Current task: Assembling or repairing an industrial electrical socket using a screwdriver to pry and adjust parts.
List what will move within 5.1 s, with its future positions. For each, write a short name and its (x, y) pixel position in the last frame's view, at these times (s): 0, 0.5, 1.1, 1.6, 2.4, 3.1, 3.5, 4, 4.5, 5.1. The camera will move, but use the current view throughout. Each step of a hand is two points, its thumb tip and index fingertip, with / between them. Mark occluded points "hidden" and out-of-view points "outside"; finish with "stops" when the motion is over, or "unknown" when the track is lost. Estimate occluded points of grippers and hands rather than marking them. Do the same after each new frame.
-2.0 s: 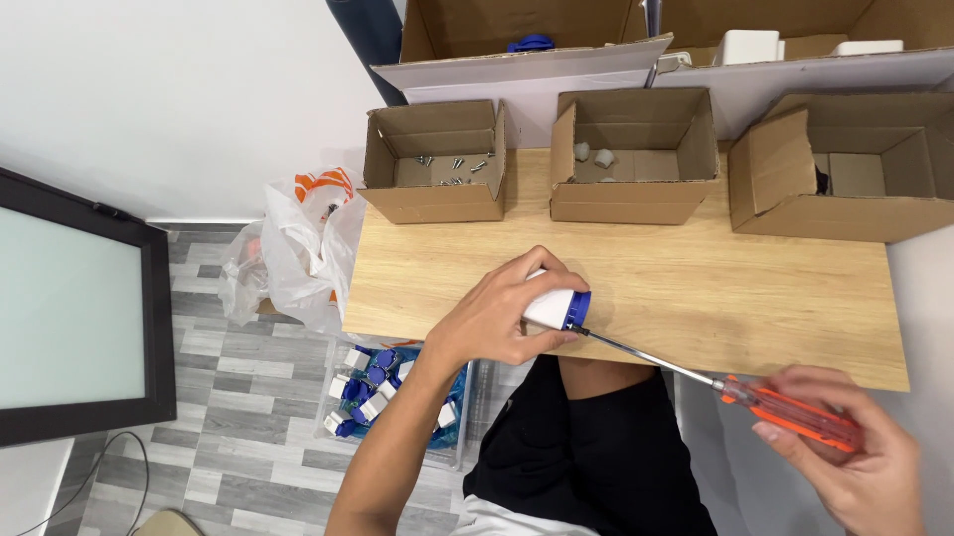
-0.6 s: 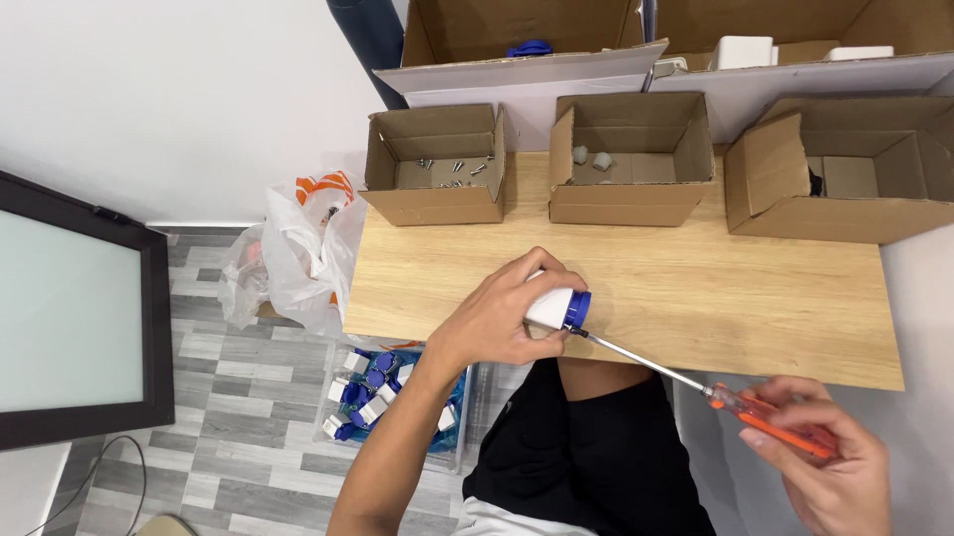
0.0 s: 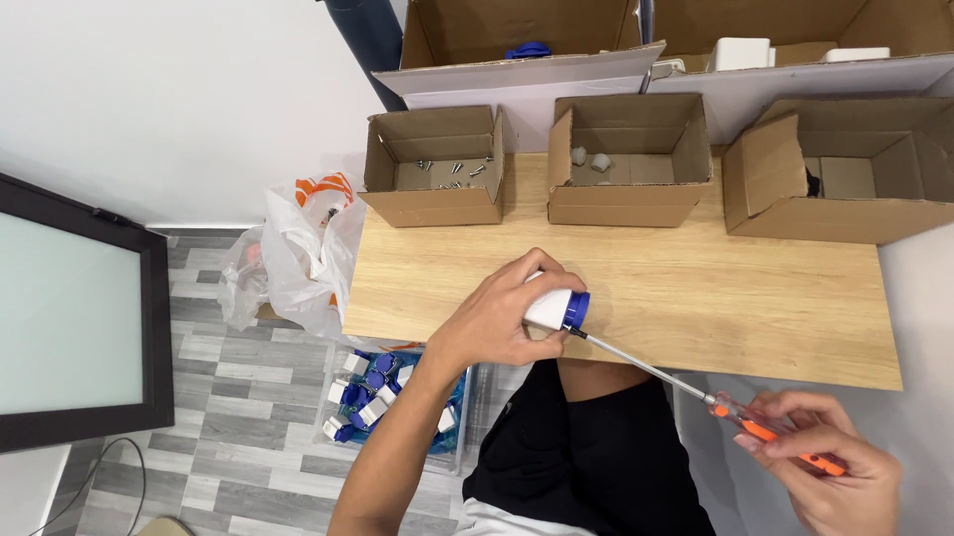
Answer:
orange-handled screwdriver: (715, 404) (709, 395) (704, 380) (668, 378) (725, 362) (665, 286) (643, 257) stops
white plastic socket housing: (546, 307) (545, 304) (528, 288) (529, 283) (529, 283) (527, 289) (525, 287) (533, 286) (493, 273) (488, 277)
blue flip-lid socket with black back: (575, 310) (575, 307) (561, 292) (563, 288) (563, 288) (557, 292) (552, 288) (558, 287) (605, 296) (634, 293)
small metal screw: (568, 329) (566, 326) (566, 302) (550, 310) hidden hidden hidden hidden hidden hidden
left hand: (560, 335)/(583, 290) (556, 331)/(580, 286) (548, 308)/(548, 256) (547, 307)/(567, 305) (472, 218)/(467, 200) (544, 271)/(550, 262) (537, 268)/(547, 261) (534, 265)/(552, 259) (503, 257)/(507, 237) (621, 331)/(632, 264)
right hand: (746, 451)/(765, 456) (763, 422)/(758, 402) (747, 432)/(761, 408) (710, 428)/(718, 402) (768, 413)/(776, 395) (703, 315)/(708, 299) (663, 282)/(672, 260) (551, 324)/(553, 258) (594, 328)/(603, 262) (639, 329)/(653, 273)

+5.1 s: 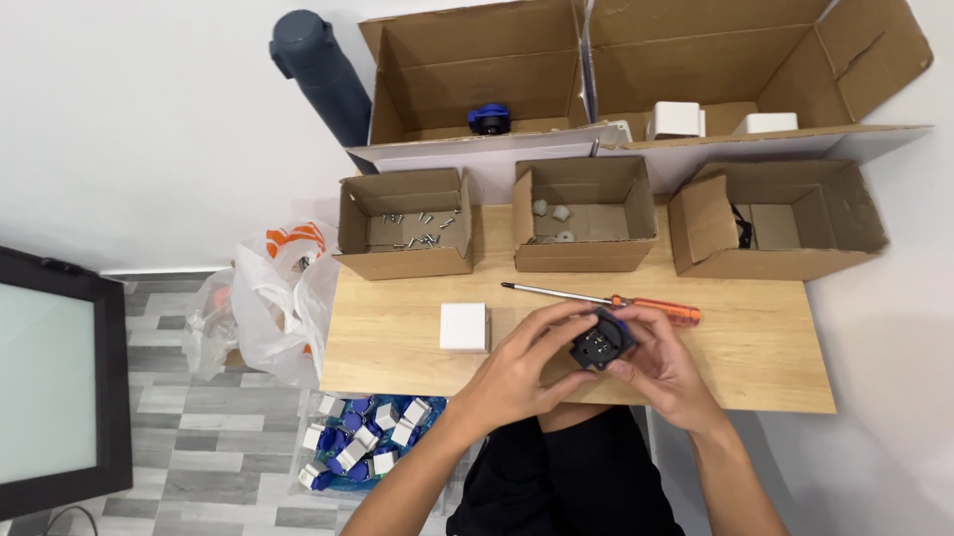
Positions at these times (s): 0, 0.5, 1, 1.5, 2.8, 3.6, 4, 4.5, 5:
blue flip-lid socket with black back: (602, 339) (601, 343) (647, 333) (644, 355) (579, 68) (579, 109) (568, 103) (570, 106) (575, 140)
black rubber gasket: (605, 337) (604, 341) (635, 325) (845, 217) (798, 211) stops
left hand: (593, 375)/(599, 314) (602, 372)/(601, 314) (641, 351)/(633, 349) (837, 225)/(837, 219) (578, 143)/(554, 27) (595, 200)/(576, 55) (579, 191)/(565, 32) (569, 183)/(568, 15) (549, 212)/(570, 61)
right hand: (610, 366)/(619, 312) (629, 349)/(607, 304) (660, 338)/(639, 298) (665, 361)/(636, 327) (615, 156)/(604, 42) (610, 163)/(600, 124) (595, 202)/(638, 58) (590, 196)/(620, 89) (593, 218)/(630, 116)

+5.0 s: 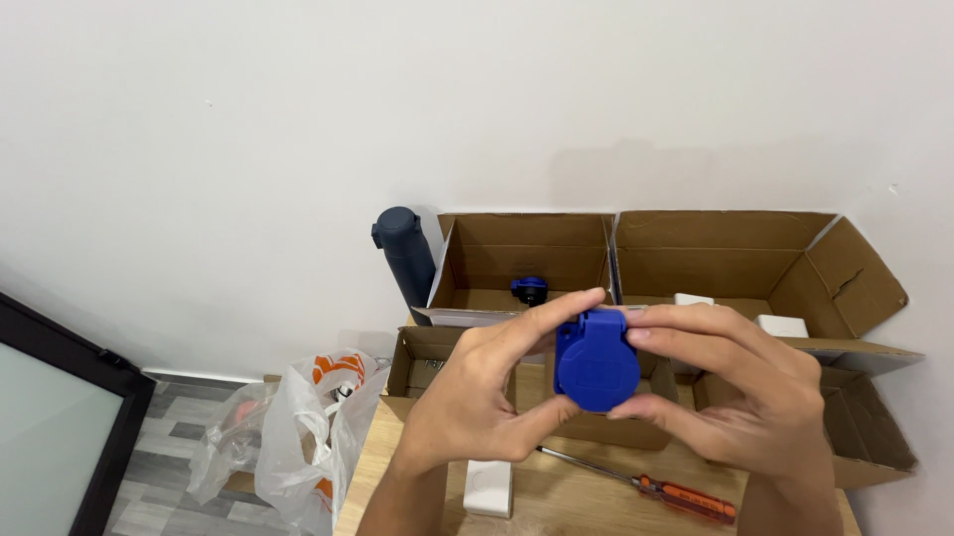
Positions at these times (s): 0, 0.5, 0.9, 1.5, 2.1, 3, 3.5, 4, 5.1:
blue flip-lid socket with black back: (596, 360) (611, 367) (616, 371) (598, 369) (594, 362) (588, 347) (585, 334) (587, 323) (605, 342)
left hand: (575, 396)/(594, 296) (598, 399)/(621, 322) (602, 405)/(620, 323) (564, 394)/(598, 303) (573, 390)/(596, 301) (585, 371)/(597, 297) (577, 352)/(583, 280) (602, 362)/(567, 288) (612, 418)/(592, 289)
right hand: (612, 405)/(638, 334) (684, 397)/(680, 305) (701, 361)/(680, 311) (619, 423)/(651, 333) (609, 405)/(643, 339) (598, 426)/(617, 324) (595, 379)/(605, 303) (634, 346)/(611, 288) (628, 355)/(626, 338)

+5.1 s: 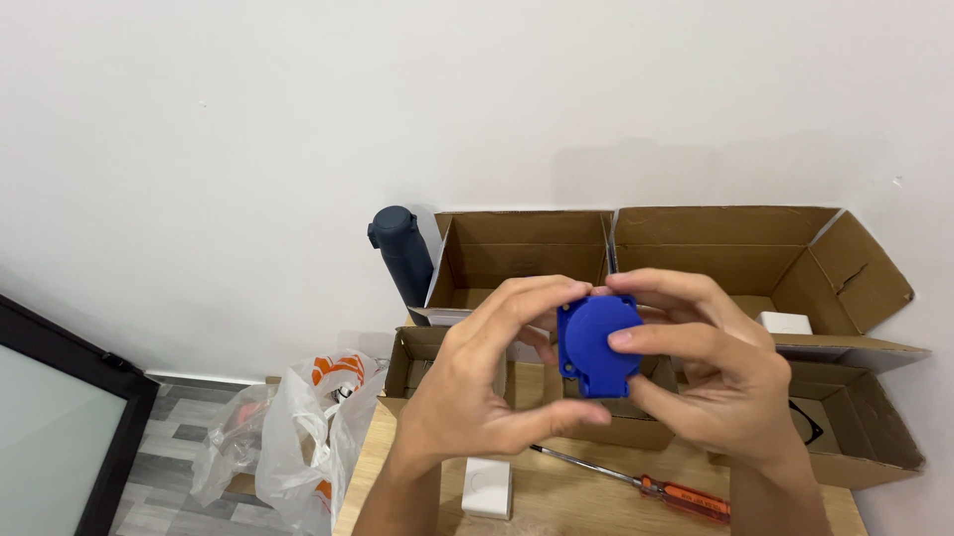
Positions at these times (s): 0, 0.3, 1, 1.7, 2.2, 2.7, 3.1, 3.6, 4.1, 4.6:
white plastic socket housing: (487, 487) (487, 487) (487, 487) (487, 487) (483, 488) (572, 337) (602, 330) (588, 313) (596, 319) (593, 329)
blue flip-lid socket with black back: (599, 344) (596, 344) (593, 336) (532, 275) (519, 291) (519, 291) hidden hidden hidden hidden
left hand: (606, 423)/(585, 290) (603, 413)/(578, 293) (599, 392)/(576, 281) (530, 290)/(535, 246) (505, 268)/(501, 245) (509, 273)/(513, 235) (554, 322)/(592, 274) (563, 375)/(552, 270) (574, 400)/(569, 264) (583, 377)/(579, 277)
right hand: (624, 357)/(621, 340) (614, 375)/(627, 308) (596, 381)/(618, 309) (550, 362)/(552, 305) (490, 531)/(472, 468) (579, 397)/(592, 303) (612, 369)/(669, 298) (650, 376)/(616, 245) (609, 372)/(617, 262) (610, 367)/(622, 309)

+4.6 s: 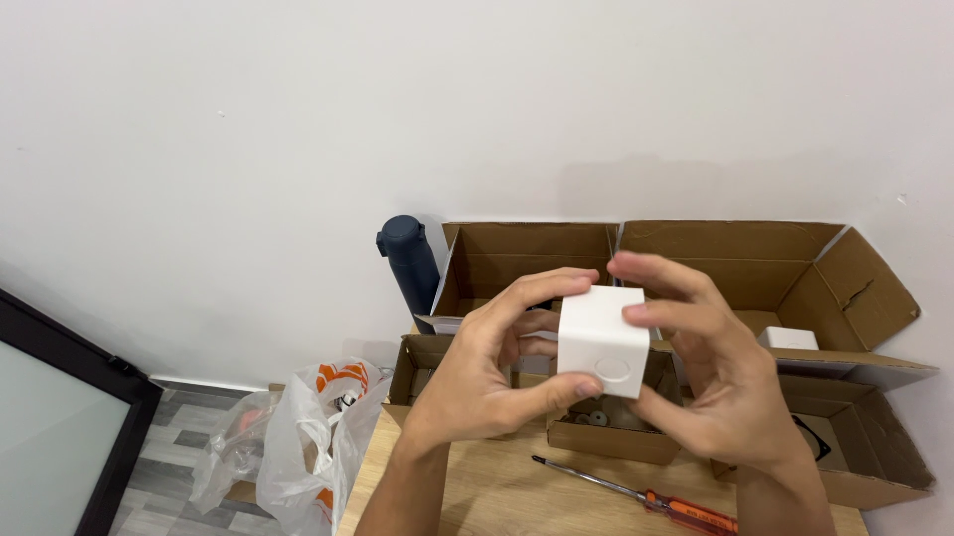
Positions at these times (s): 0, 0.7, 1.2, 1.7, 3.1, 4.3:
left hand: (592, 388)/(589, 289) (603, 405)/(584, 285) (590, 379)/(574, 299) (604, 388)/(585, 303) (594, 384)/(586, 268) (588, 361)/(591, 276)
right hand: (619, 379)/(631, 321) (616, 398)/(635, 285) (615, 392)/(627, 289) (617, 374)/(623, 277) (614, 377)/(620, 318) (594, 387)/(631, 282)

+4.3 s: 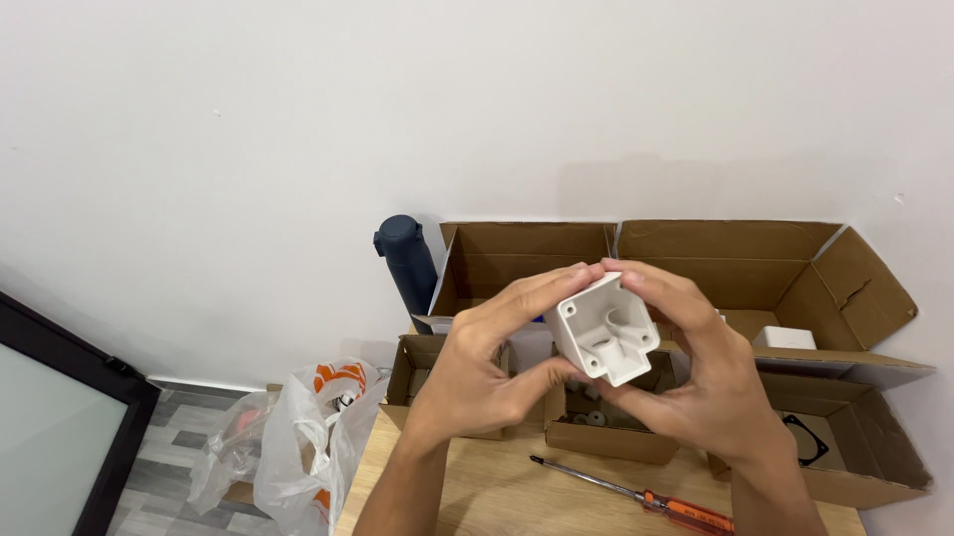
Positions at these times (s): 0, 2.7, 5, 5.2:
left hand: (586, 359)/(589, 273) outside outside outside

